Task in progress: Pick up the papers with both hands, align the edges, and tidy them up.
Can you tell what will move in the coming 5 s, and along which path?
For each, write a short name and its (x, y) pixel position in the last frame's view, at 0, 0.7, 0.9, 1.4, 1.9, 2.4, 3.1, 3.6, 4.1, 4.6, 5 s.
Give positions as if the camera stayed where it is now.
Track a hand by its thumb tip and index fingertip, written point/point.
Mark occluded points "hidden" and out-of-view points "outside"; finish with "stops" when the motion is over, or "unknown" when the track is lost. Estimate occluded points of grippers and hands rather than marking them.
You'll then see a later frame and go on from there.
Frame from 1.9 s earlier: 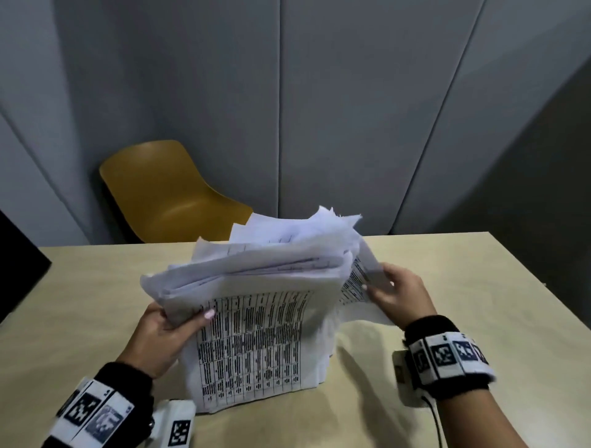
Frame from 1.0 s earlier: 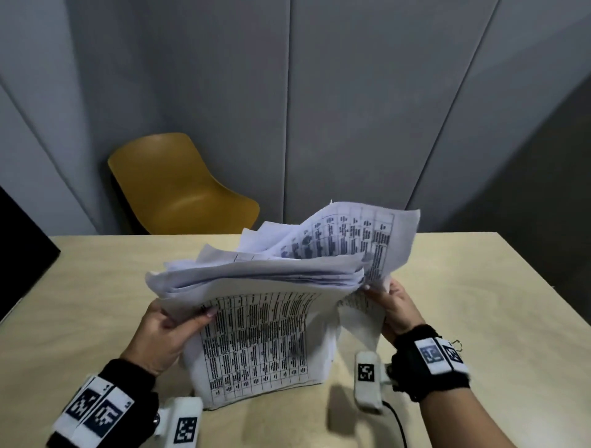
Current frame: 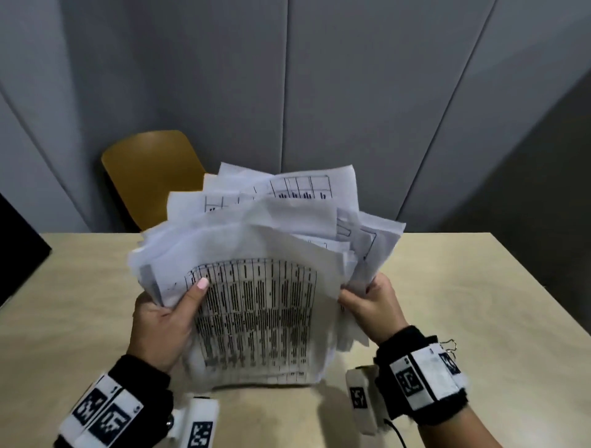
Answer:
stack of printed papers: (260, 282) (263, 299) (268, 295) (272, 300) (277, 307) (275, 308) (272, 313) (271, 297) (269, 311) (269, 312) (262, 313)
left hand: (206, 282)/(218, 287) (217, 293)/(213, 281) (223, 294)/(222, 281) (232, 297)/(207, 257) (228, 302)/(187, 232) (220, 281)/(216, 239) (237, 298)/(222, 270) (230, 289)/(225, 263) (214, 286)/(206, 243) (210, 287)/(214, 257) (222, 290)/(215, 280)
right hand: (330, 294)/(328, 287) (335, 323)/(352, 246) (315, 316)/(322, 280) (316, 301)/(354, 243) (332, 292)/(381, 233) (338, 282)/(340, 245) (317, 303)/(336, 251) (311, 288)/(314, 265) (329, 292)/(332, 252) (340, 293)/(362, 242) (310, 298)/(313, 290)

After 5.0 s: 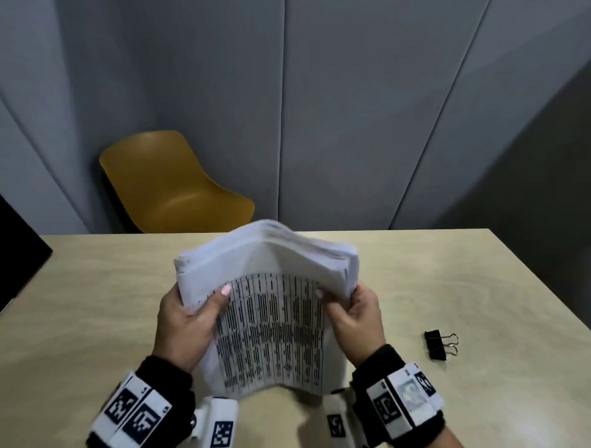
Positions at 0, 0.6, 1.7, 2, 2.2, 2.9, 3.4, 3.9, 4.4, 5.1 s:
stack of printed papers: (270, 309) (278, 298) (281, 300) (268, 296) (266, 282) (273, 317) (270, 309) (268, 307) (271, 307) (275, 303)
left hand: (228, 288)/(222, 278) (205, 238)/(215, 251) (243, 314)/(243, 314) (228, 306)/(235, 297) (228, 315)/(232, 332) (207, 326)/(204, 304) (188, 274)/(196, 277) (187, 273)/(194, 278) (217, 310)/(204, 285) (218, 316)/(213, 307)
right hand: (316, 293)/(319, 286) (352, 244)/(345, 268) (319, 316)/(318, 312) (320, 326)/(361, 298) (339, 320)/(329, 299) (335, 319)/(343, 291) (370, 266)/(353, 273) (353, 274)/(355, 272) (328, 301)/(353, 260) (328, 325)/(331, 308)

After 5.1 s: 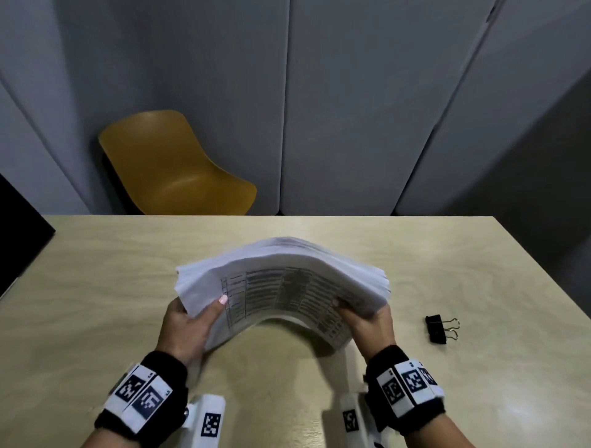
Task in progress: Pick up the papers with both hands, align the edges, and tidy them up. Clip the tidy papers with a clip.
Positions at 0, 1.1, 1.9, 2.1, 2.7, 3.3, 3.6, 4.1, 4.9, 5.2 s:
stack of printed papers: (282, 286) (265, 247) (284, 271) (290, 289) (287, 279) (280, 284) (275, 289) (273, 293) (271, 358) (273, 371)
left hand: (226, 299)/(220, 290) (230, 303)/(239, 294) (248, 281)/(250, 268) (240, 272)/(240, 255) (218, 245)/(231, 215) (241, 283)/(240, 275) (237, 294)/(233, 282) (241, 310)/(235, 294) (241, 373)/(238, 356) (239, 387)/(235, 368)
right hand: (333, 309)/(337, 293) (331, 267)/(365, 250) (322, 280)/(328, 265) (333, 272)/(343, 255) (349, 244)/(345, 208) (319, 280)/(320, 265) (316, 291)/(316, 280) (311, 317)/(313, 307) (319, 373)/(323, 354) (390, 322)/(387, 313)

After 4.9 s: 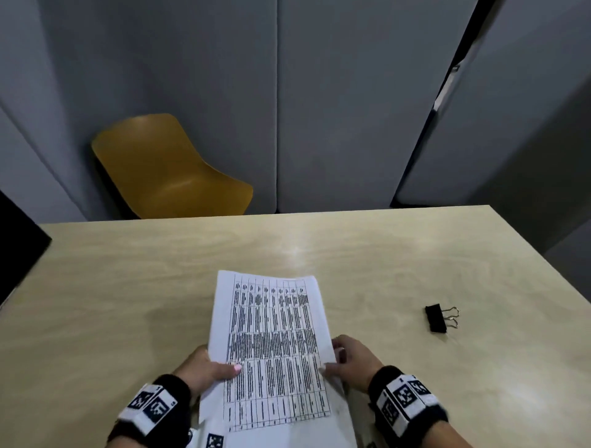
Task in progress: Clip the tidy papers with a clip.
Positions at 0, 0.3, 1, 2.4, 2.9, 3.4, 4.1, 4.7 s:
stack of printed papers: (272, 356) (275, 369) (274, 362) (287, 367) (291, 365) (284, 361) (275, 351) (269, 349)
black binder clip: (438, 318) (438, 318) (395, 327) (307, 290) (315, 292) (305, 285) (287, 271) (273, 277)
left hand: (243, 371)/(240, 355) (242, 385)/(237, 367) (248, 389)/(245, 367) (253, 377)/(245, 371) (255, 373)/(248, 358) (248, 370)/(240, 350) (245, 373)/(236, 347) (223, 344)/(218, 324)
right hand: (321, 368)/(324, 349) (390, 315)/(386, 306) (409, 314)/(405, 300) (310, 284)/(308, 268) (308, 318)/(310, 302) (300, 297)/(306, 294) (315, 276)/(327, 248) (323, 327)/(326, 305)

